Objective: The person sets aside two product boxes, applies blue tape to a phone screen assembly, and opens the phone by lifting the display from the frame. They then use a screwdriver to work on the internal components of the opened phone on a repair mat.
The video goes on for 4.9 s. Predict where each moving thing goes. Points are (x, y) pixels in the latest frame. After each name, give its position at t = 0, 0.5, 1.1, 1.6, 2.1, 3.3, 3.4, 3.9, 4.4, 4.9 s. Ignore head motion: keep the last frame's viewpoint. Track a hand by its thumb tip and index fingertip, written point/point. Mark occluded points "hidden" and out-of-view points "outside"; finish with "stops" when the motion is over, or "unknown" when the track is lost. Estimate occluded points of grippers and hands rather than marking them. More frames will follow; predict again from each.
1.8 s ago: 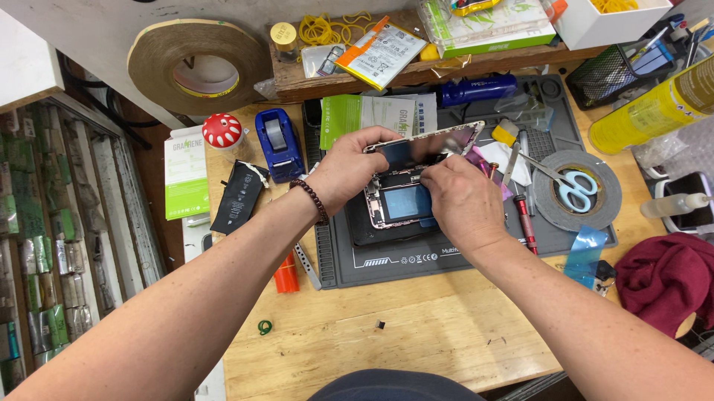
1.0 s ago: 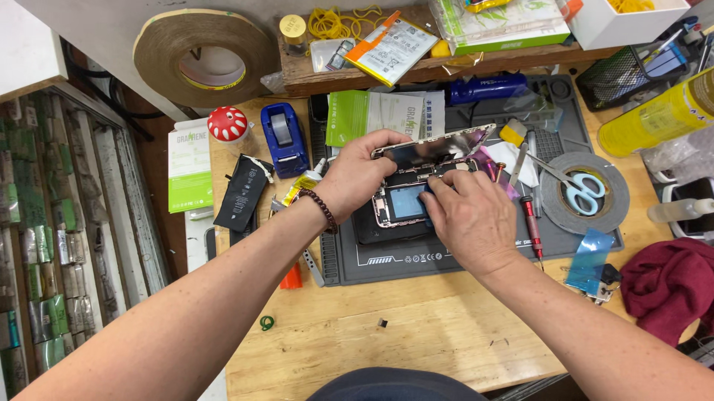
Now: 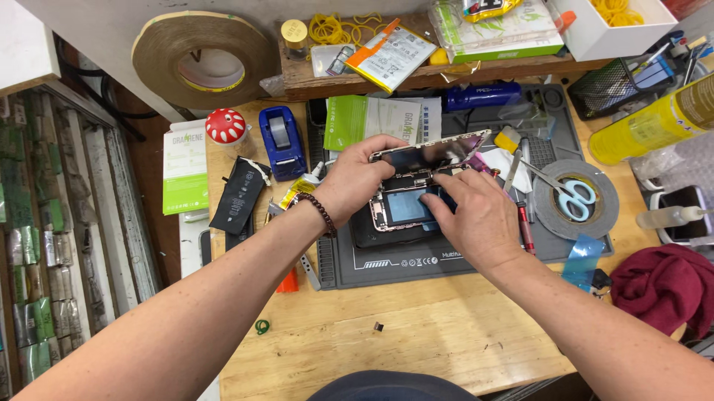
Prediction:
left hand: (392, 173)/(410, 153) (394, 173)/(411, 154) (391, 179)/(389, 171) (398, 164)/(397, 164) (398, 171)/(400, 165) (397, 168)/(395, 170) (397, 169)/(394, 172) (400, 166)/(399, 170) stops
right hand: (427, 199)/(437, 177) (423, 196)/(426, 182) (435, 237)/(462, 171) (433, 230)/(477, 184) (448, 221)/(464, 195) (413, 218)/(456, 185) (414, 218)/(456, 185) (387, 221)/(460, 170) (392, 217)/(463, 176) (391, 217)/(463, 177)

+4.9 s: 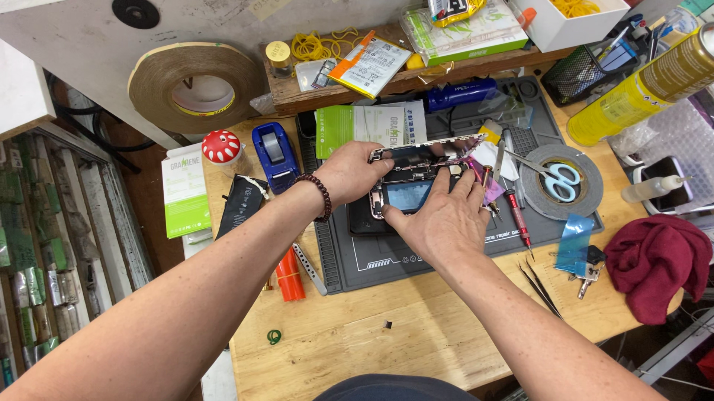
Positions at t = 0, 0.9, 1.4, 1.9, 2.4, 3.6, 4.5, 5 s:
right hand: (386, 215)/(450, 170) (415, 211)/(449, 173) (420, 204)/(454, 169) (438, 202)/(468, 174) (443, 190)/(470, 180) (422, 213)/(431, 207) (434, 205)/(431, 196) (439, 204)/(437, 194)

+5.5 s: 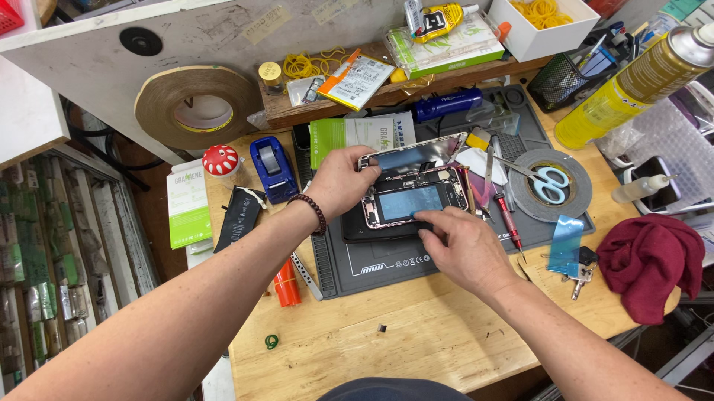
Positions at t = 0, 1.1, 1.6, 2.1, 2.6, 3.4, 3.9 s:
left hand: (378, 170)/(378, 165) (377, 171)/(378, 162) (377, 171)/(378, 164) (378, 171)/(380, 159) (377, 173)/(380, 161) (373, 237)/(386, 199) (352, 181)/(396, 199)
right hand: (423, 232)/(418, 214) (422, 210)/(418, 194) (416, 204)/(413, 188) (413, 206)/(415, 186) (421, 200)/(423, 183) (443, 230)/(405, 163) (418, 226)/(436, 162)

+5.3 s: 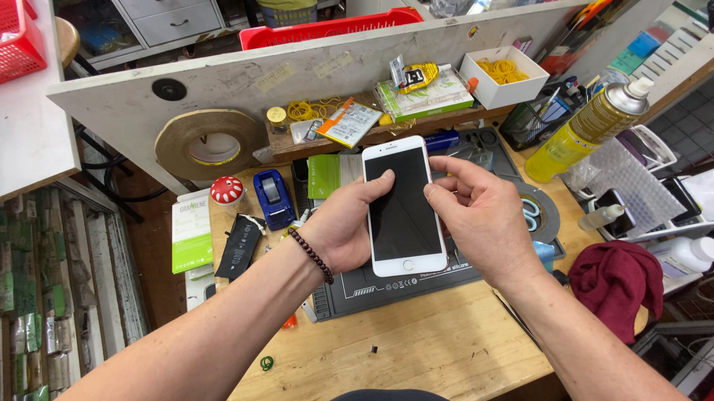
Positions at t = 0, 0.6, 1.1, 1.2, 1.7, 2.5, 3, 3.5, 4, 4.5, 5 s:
white iPhone with opened display: (403, 206) (402, 209) (401, 211) (401, 212) (402, 212) (401, 213) (401, 214) (401, 214) (401, 214) (391, 203) (378, 225)
left hand: (389, 172)/(417, 179) (389, 177)/(417, 184) (386, 178)/(414, 187) (386, 178)/(414, 187) (388, 180)/(416, 189) (385, 180)/(413, 190) (386, 180)/(414, 190) (386, 181)/(412, 191) (389, 182)/(414, 189) (374, 178)/(393, 178) (355, 216)/(354, 216)
right hand: (428, 190)/(424, 164) (429, 192)/(425, 168) (426, 194)/(422, 170) (425, 195)/(420, 171) (427, 196)/(423, 173) (426, 198)/(420, 173) (426, 197)/(421, 173) (426, 198)/(419, 175) (427, 198)/(422, 175) (394, 226)/(426, 170) (412, 260)/(397, 194)

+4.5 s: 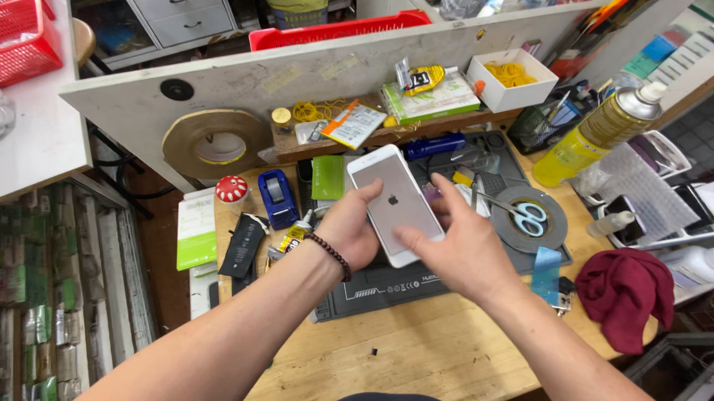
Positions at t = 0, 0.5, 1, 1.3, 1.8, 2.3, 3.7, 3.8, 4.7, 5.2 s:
white iPhone with opened display: (396, 205) (382, 226) (399, 238) (401, 237) (403, 240) (395, 239) (397, 233) stops
small metal connector bracket: hidden hidden hidden hidden hidden (464, 245) (411, 222) (405, 219) (392, 221) (391, 224)
clear plastic film: hidden (477, 161) (477, 161) (477, 161) (507, 192) hidden hidden hidden hidden hidden
left hand: (379, 180)/(398, 180) (360, 218)/(359, 217) (380, 270)/(388, 213) (379, 265)/(384, 219) (384, 245)/(376, 227) (381, 221)/(376, 220) (375, 210)/(377, 194) (374, 211)/(378, 196) (381, 218)/(376, 188) (381, 219)/(376, 190)
right hand: (398, 229)/(431, 173) (416, 264)/(402, 196) (434, 257)/(416, 205) (481, 175)/(494, 144) (505, 183)/(527, 170) (470, 253)/(466, 242) (449, 225)/(449, 220) (416, 225)/(416, 220) (409, 228)/(404, 220) (409, 229)/(403, 223)

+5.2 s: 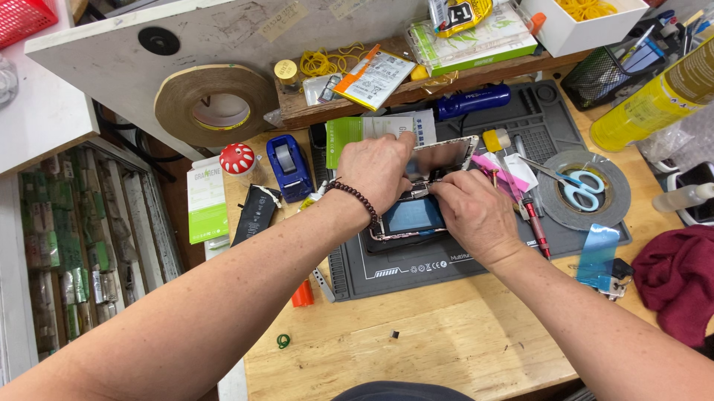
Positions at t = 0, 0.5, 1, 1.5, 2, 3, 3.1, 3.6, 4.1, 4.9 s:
bronze screwdriver with red cap: (495, 205) (495, 205) (495, 205) (495, 205) (495, 205) (549, 169) (552, 171) (525, 187) (505, 201) (562, 170)
pink plastic film: (500, 174) (500, 174) (500, 174) (500, 174) (500, 174) (500, 174) (500, 174) (503, 175) (513, 165) (522, 150)
left hand: (407, 185)/(402, 151) (406, 184)/(401, 151) (406, 184)/(402, 152) (400, 174)/(402, 152) (405, 175)/(402, 174) (414, 162)/(402, 177) (410, 165)/(397, 183) (409, 162)/(397, 184) (412, 160)/(399, 180) (414, 160)/(401, 179)
right hand: (440, 196)/(433, 189) (428, 196)/(429, 188) (427, 196)/(428, 189) (433, 196)/(432, 188) (508, 193)/(518, 192) (537, 177)/(545, 165) (548, 166)/(549, 162) (515, 202)/(527, 185) (513, 222)/(514, 208) (551, 174)/(557, 165)

